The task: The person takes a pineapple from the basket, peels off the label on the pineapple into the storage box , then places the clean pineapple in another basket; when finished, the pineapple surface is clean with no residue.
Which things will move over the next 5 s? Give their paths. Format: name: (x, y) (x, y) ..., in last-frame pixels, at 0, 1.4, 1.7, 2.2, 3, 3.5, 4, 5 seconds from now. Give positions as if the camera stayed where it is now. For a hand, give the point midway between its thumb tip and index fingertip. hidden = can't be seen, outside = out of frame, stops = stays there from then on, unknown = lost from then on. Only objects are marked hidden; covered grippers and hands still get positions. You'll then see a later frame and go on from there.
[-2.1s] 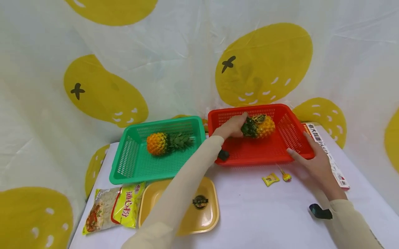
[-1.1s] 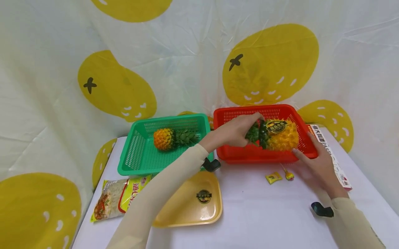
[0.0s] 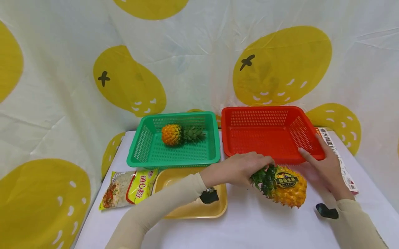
pineapple: (280, 185) (273, 200) stops
round black and gold label: (286, 180) (277, 191) stops
left hand: (272, 182) (264, 193) stops
right hand: (315, 143) (315, 143) (316, 143) (322, 146) (281, 177) (279, 185) (277, 188) (276, 190)

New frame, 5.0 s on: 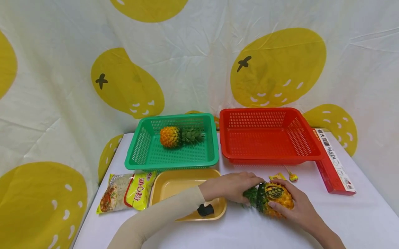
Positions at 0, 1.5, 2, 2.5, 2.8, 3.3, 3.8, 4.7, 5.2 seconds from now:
round black and gold label: (274, 192) (274, 191) (265, 182) (229, 180) (210, 184) (193, 197) (189, 198) stops
left hand: (262, 195) (274, 189) (263, 183) (229, 178) (211, 181) (195, 192) (189, 194) stops

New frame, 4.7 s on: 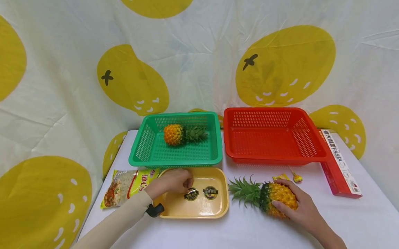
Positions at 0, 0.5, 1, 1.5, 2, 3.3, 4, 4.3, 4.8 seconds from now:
left hand: (191, 191) (191, 191) (195, 190) (216, 190) (243, 194) (276, 198) (276, 199) stops
right hand: (278, 191) (278, 191) (278, 191) (278, 191) (278, 191) (279, 192) (284, 185) (305, 170) (323, 149)

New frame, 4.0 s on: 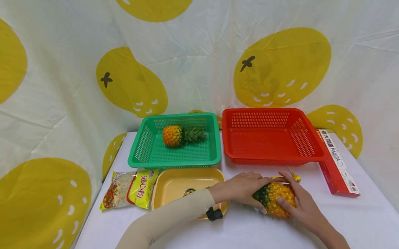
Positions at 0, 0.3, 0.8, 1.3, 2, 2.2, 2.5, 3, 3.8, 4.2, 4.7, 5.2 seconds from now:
pineapple: (272, 199) (273, 200) (274, 200) (274, 200) (275, 202) (276, 201) (277, 194) (279, 188) (247, 164) (224, 146) (197, 135) (196, 144)
left hand: (275, 199) (274, 200) (274, 201) (273, 200) (275, 201) (275, 200) (276, 194) (277, 186) (246, 163) (223, 147) (198, 136) (195, 144)
right hand: (282, 185) (303, 169) (321, 149) (316, 147) stops

